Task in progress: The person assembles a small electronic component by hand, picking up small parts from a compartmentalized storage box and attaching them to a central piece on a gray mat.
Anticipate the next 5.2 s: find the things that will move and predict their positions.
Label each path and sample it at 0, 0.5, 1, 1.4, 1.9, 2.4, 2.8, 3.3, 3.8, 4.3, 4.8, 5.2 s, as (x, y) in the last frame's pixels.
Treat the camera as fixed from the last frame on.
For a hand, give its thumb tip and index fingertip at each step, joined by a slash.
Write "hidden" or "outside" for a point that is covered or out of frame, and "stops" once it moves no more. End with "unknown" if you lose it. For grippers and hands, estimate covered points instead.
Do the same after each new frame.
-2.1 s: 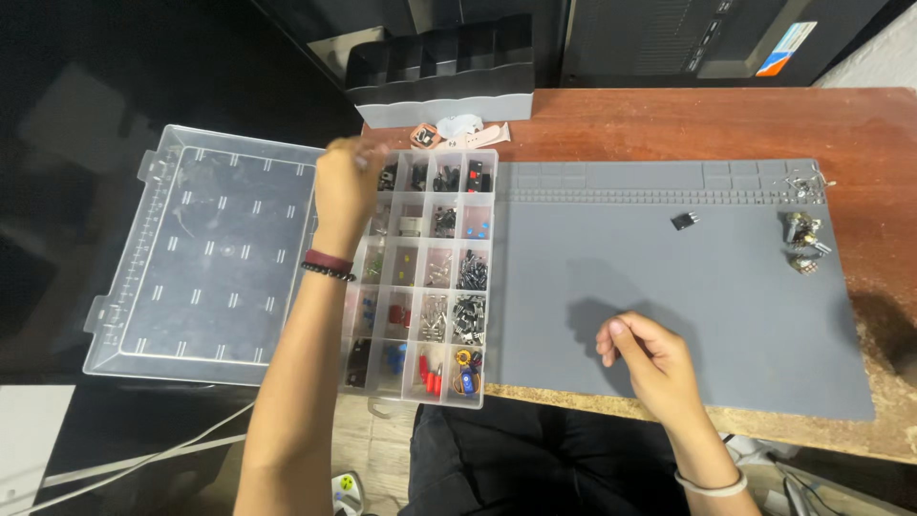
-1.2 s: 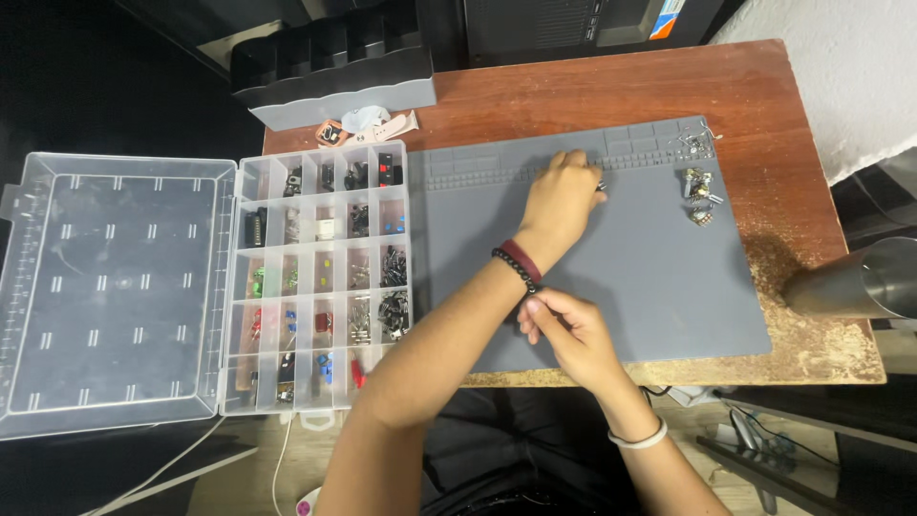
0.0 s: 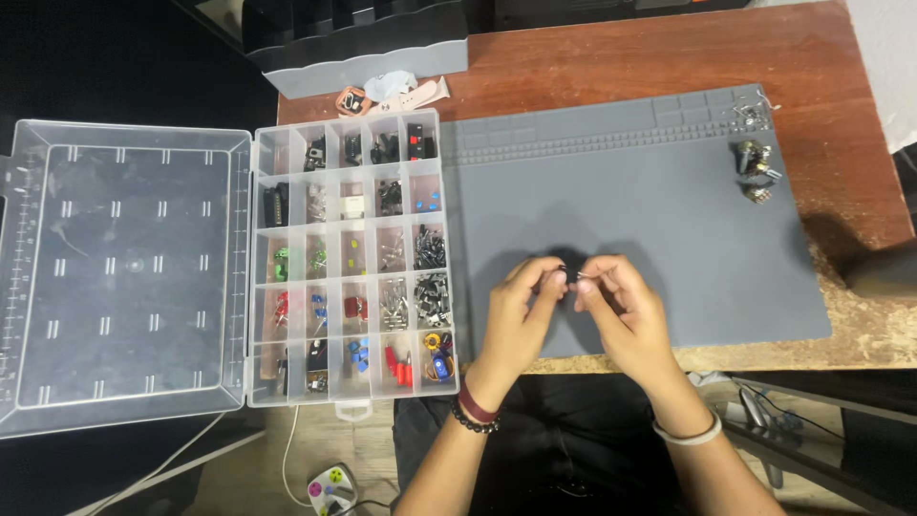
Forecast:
black three-legged transistor: (572, 277) (570, 282) (564, 289) (553, 279) (565, 278) (564, 276) (569, 276) (571, 280) (584, 285) (570, 282) (588, 297) (321, 177)
left hand: (560, 275)/(568, 268) (561, 275)/(557, 301) (552, 271)/(556, 311) (536, 263)/(551, 303) (554, 267)/(562, 305) (552, 273)/(563, 272) (556, 275)/(566, 278) (560, 278)/(570, 269) (583, 294)/(587, 274) (562, 281)/(569, 270) (590, 311)/(586, 287) (336, 190)/(328, 169)
right hand: (582, 282)/(579, 277) (575, 289)/(570, 288) (575, 288)/(570, 320) (577, 282)/(550, 292) (579, 273)/(564, 270) (584, 270)/(573, 285) (590, 271)/(573, 283) (589, 275)/(574, 287) (601, 270)/(592, 310) (586, 275)/(580, 283) (600, 275)/(588, 301) (588, 276)/(582, 302)

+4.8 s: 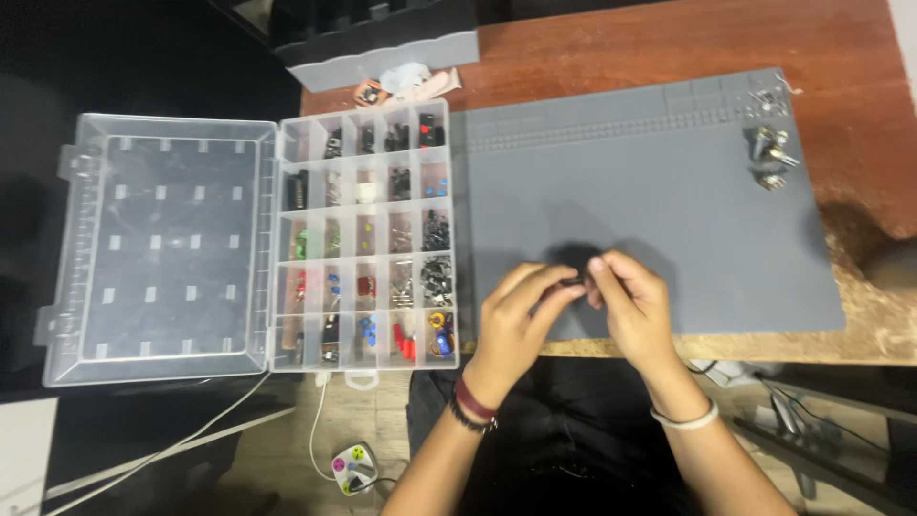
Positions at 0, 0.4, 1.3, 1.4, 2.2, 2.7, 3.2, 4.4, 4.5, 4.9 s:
black three-legged transistor: (582, 278) (332, 160) hidden hidden hidden hidden hidden hidden hidden hidden
metal rotary potentiometer: (771, 181) (771, 181) (771, 181) (771, 181) (769, 162) (632, 118) (623, 120) (617, 125) (619, 123) (624, 120)
left hand: (578, 290)/(575, 267) (347, 173)/(338, 153) (466, 103)/(480, 91) (574, 126)/(590, 115) (754, 168)/(762, 166) (621, 118)/(627, 109) (615, 123)/(618, 111) (615, 131)/(606, 124) (616, 132)/(607, 125) (618, 131)/(617, 116)
right hand: (598, 259)/(586, 284) (587, 260)/(580, 285) (597, 264)/(587, 283) (663, 267)/(645, 278) (883, 287)/(842, 302) (647, 114)/(631, 125) (631, 130)/(620, 121) (619, 129)/(620, 109) (618, 126)/(619, 104) (630, 123)/(632, 94)

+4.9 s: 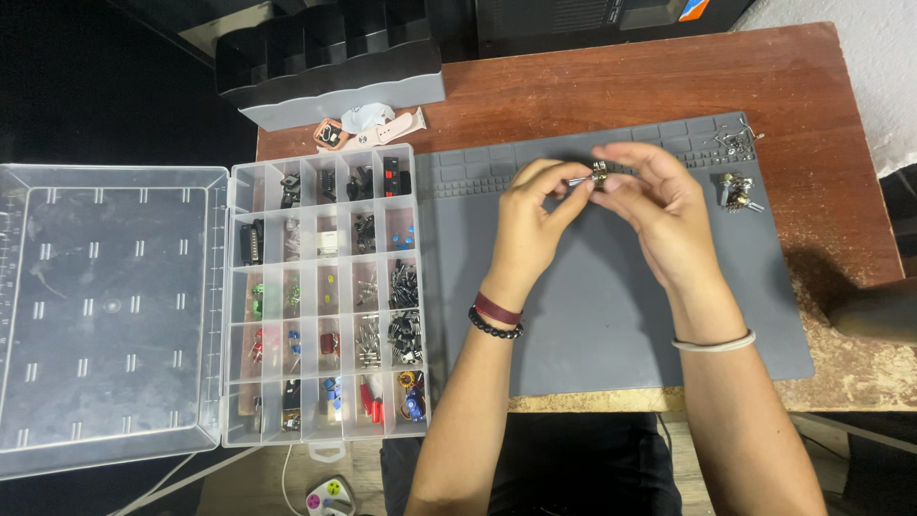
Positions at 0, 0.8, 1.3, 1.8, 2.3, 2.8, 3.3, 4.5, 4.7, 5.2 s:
left hand: (590, 186)/(589, 172) (593, 182)/(587, 168) (588, 184)/(584, 173) (591, 183)/(583, 175) (599, 183)/(598, 166) (594, 179)/(592, 162) (586, 176)/(595, 159) (598, 183)/(600, 157) (599, 179)/(599, 150) (597, 185)/(589, 156)
right hand: (603, 180)/(604, 150) (600, 181)/(599, 160) (602, 184)/(601, 163) (598, 184)/(603, 164) (614, 177)/(613, 153) (604, 181)/(616, 157) (600, 178)/(608, 169) (599, 177)/(629, 156) (596, 178)/(615, 153) (598, 178)/(604, 159)

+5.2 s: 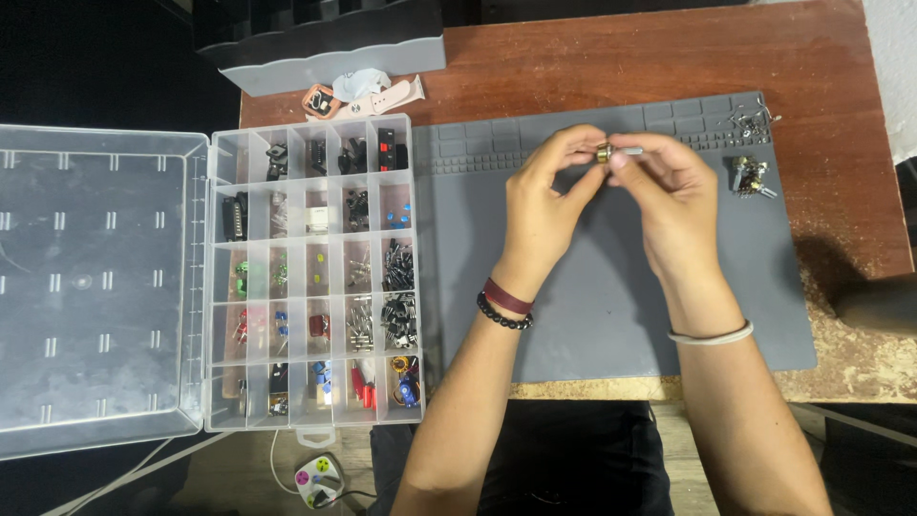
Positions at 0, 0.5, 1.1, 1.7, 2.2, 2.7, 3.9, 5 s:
left hand: (609, 163)/(603, 131) (609, 164)/(610, 139) (597, 167)/(606, 152) (599, 166)/(606, 156) (599, 167)/(605, 153) (597, 167)/(605, 150) (601, 169)/(608, 157) (589, 163)/(601, 146)
right hand: (610, 155)/(617, 135) (637, 148)/(631, 137) (619, 156)/(617, 162) (611, 172)/(627, 160) (615, 166)/(626, 148) (629, 149)/(622, 144) (620, 170)/(635, 139) (605, 176)/(605, 161)

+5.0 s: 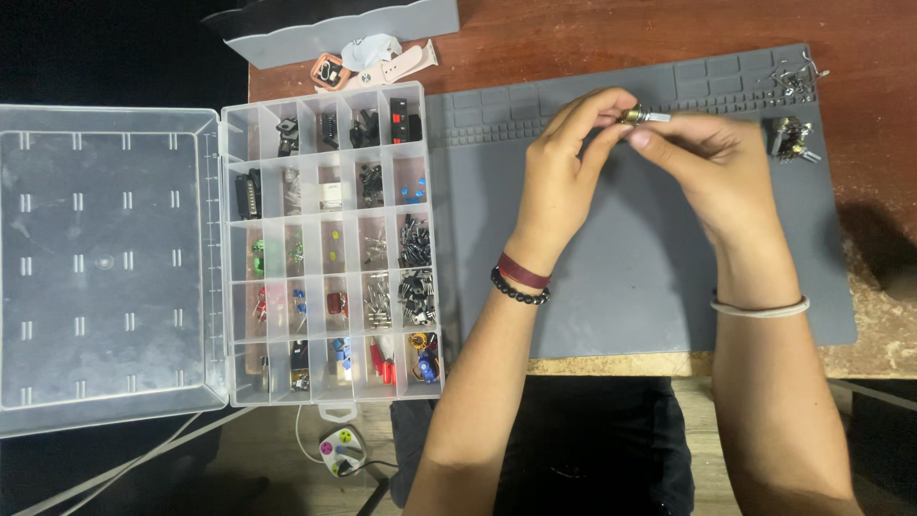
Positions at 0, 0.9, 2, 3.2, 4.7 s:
right hand: (634, 140)/(634, 124) (654, 125)/(647, 104) (648, 117)/(649, 123) (654, 116)/(650, 117) (644, 125)/(654, 104)

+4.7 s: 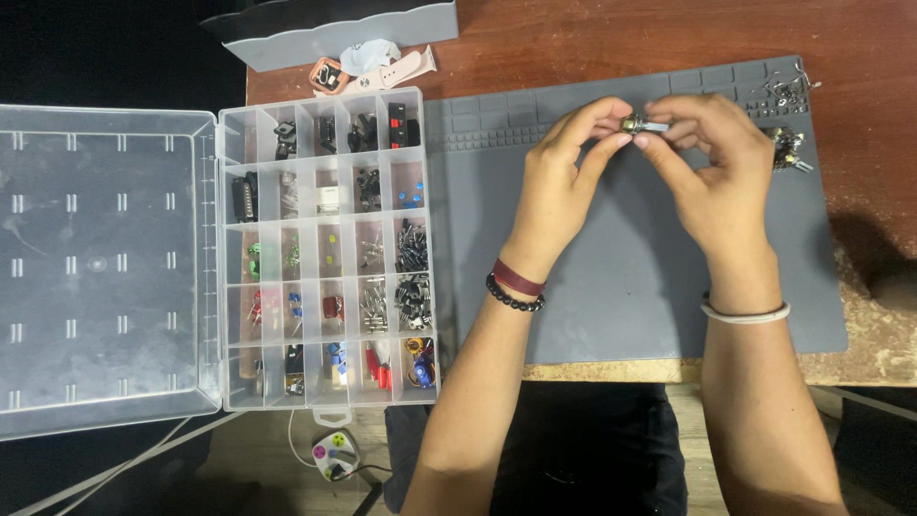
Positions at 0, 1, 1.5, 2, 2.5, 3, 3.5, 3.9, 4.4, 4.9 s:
right hand: (640, 134)/(649, 114) (640, 126)/(644, 120) (642, 130)/(644, 122) (639, 138)/(645, 117) (642, 134)/(637, 121) (640, 132)/(645, 128) (648, 124)/(641, 120) (695, 107)/(659, 124) (657, 109)/(637, 151) (630, 122)/(633, 123)

